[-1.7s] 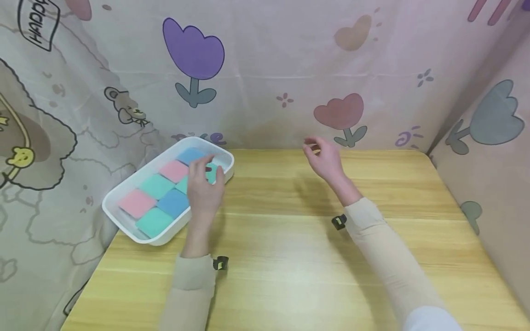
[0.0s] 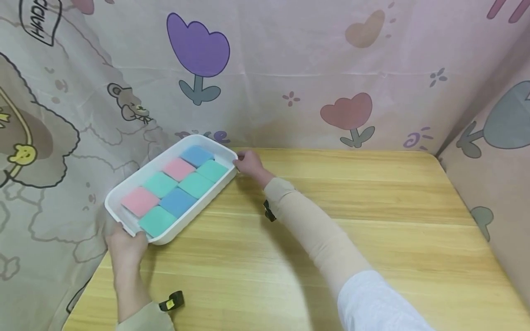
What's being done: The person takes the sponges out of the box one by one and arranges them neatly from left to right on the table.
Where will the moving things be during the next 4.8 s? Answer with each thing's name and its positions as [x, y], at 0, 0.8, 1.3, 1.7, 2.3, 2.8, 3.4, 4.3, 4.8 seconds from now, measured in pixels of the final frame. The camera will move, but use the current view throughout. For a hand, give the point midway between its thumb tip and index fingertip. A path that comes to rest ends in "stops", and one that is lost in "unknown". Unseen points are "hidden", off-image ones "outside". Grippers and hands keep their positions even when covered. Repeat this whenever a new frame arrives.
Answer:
white plastic box: [172, 188] [200, 184] [231, 181] [254, 176] [293, 167] [309, 164] stops
green sponge: [157, 222] [175, 214] [196, 204] [217, 195] [253, 179] [269, 174] stops
blue sponge: [178, 202] [199, 199] [221, 196] [242, 191] [277, 179] [292, 175] stops
pink sponge: [140, 201] [166, 189] [194, 177] [221, 168] [260, 155] [276, 151] stops
left hand: [122, 230] [145, 221] [167, 203] [188, 186] [229, 167] [245, 163] [247, 162] [256, 149] [268, 158]
right hand: [228, 158] [256, 163] [285, 171] [309, 176] [347, 175] [363, 175] [364, 173] [365, 166] [363, 167]

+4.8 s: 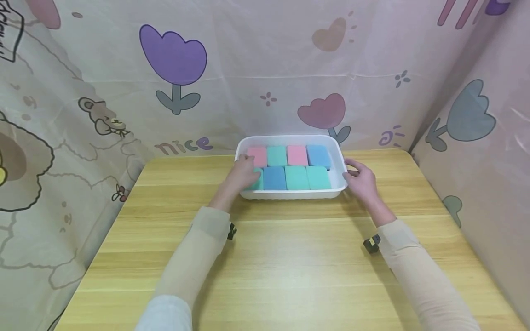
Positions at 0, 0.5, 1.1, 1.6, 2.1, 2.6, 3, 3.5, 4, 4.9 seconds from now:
green sponge: [256, 180] [257, 179] [259, 178] [259, 178] [257, 176] [257, 174] [255, 170] [240, 169] [223, 178] [198, 203]
left hand: [250, 163] [253, 179] [255, 179] [252, 174] [247, 166] [245, 163] [241, 158] [222, 162] [205, 172] [180, 197]

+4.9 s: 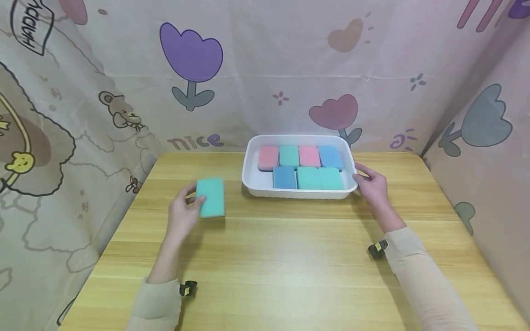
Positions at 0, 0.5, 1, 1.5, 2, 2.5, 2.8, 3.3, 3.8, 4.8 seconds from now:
green sponge: [210, 198] [208, 215] [205, 223] stops
left hand: [192, 191] [191, 205] [190, 214] [187, 217] [186, 217] [196, 180] [216, 161] [252, 154] [274, 173] [280, 177]

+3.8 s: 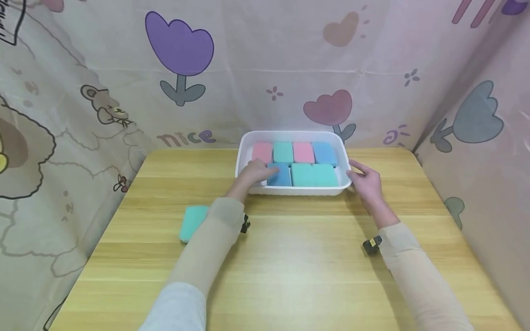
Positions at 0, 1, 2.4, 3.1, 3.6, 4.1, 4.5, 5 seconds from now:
blue sponge: [279, 175] [280, 175] [279, 174] [277, 169] [274, 163] [266, 167] [256, 177] [242, 187]
left hand: [268, 171] [274, 174] [268, 166] [264, 160] [258, 155] [251, 159] [240, 168] [226, 178]

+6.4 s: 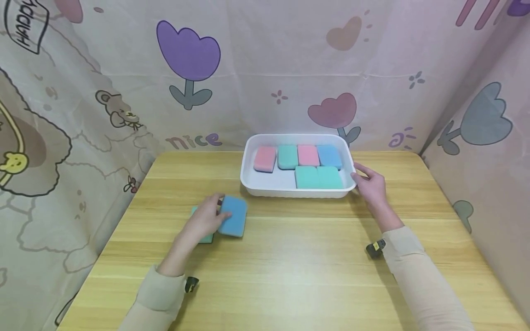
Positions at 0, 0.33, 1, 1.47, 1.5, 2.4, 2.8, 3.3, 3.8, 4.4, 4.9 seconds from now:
blue sponge: [233, 217] [231, 218] [229, 224] [229, 224] [229, 224] [235, 227] stops
left hand: [220, 204] [221, 205] [218, 210] [220, 212] [220, 212] [231, 175] [243, 155] [256, 142] [262, 147] [264, 157] [262, 153]

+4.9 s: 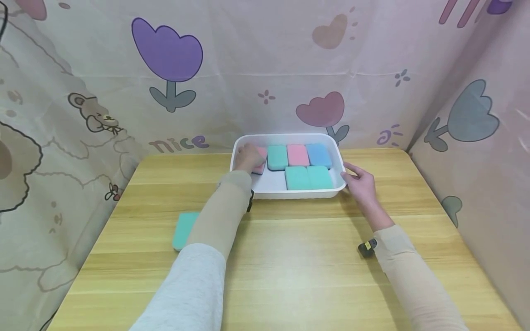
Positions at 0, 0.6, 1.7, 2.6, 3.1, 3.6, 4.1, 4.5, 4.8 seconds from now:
pink sponge: [258, 161] [257, 157] [257, 156] [251, 174] [253, 199] [254, 221] [255, 227] [251, 230] [248, 235]
left hand: [250, 155] [248, 153] [244, 148] [235, 169] [237, 192] [241, 211] [244, 217] [246, 219] [243, 224]

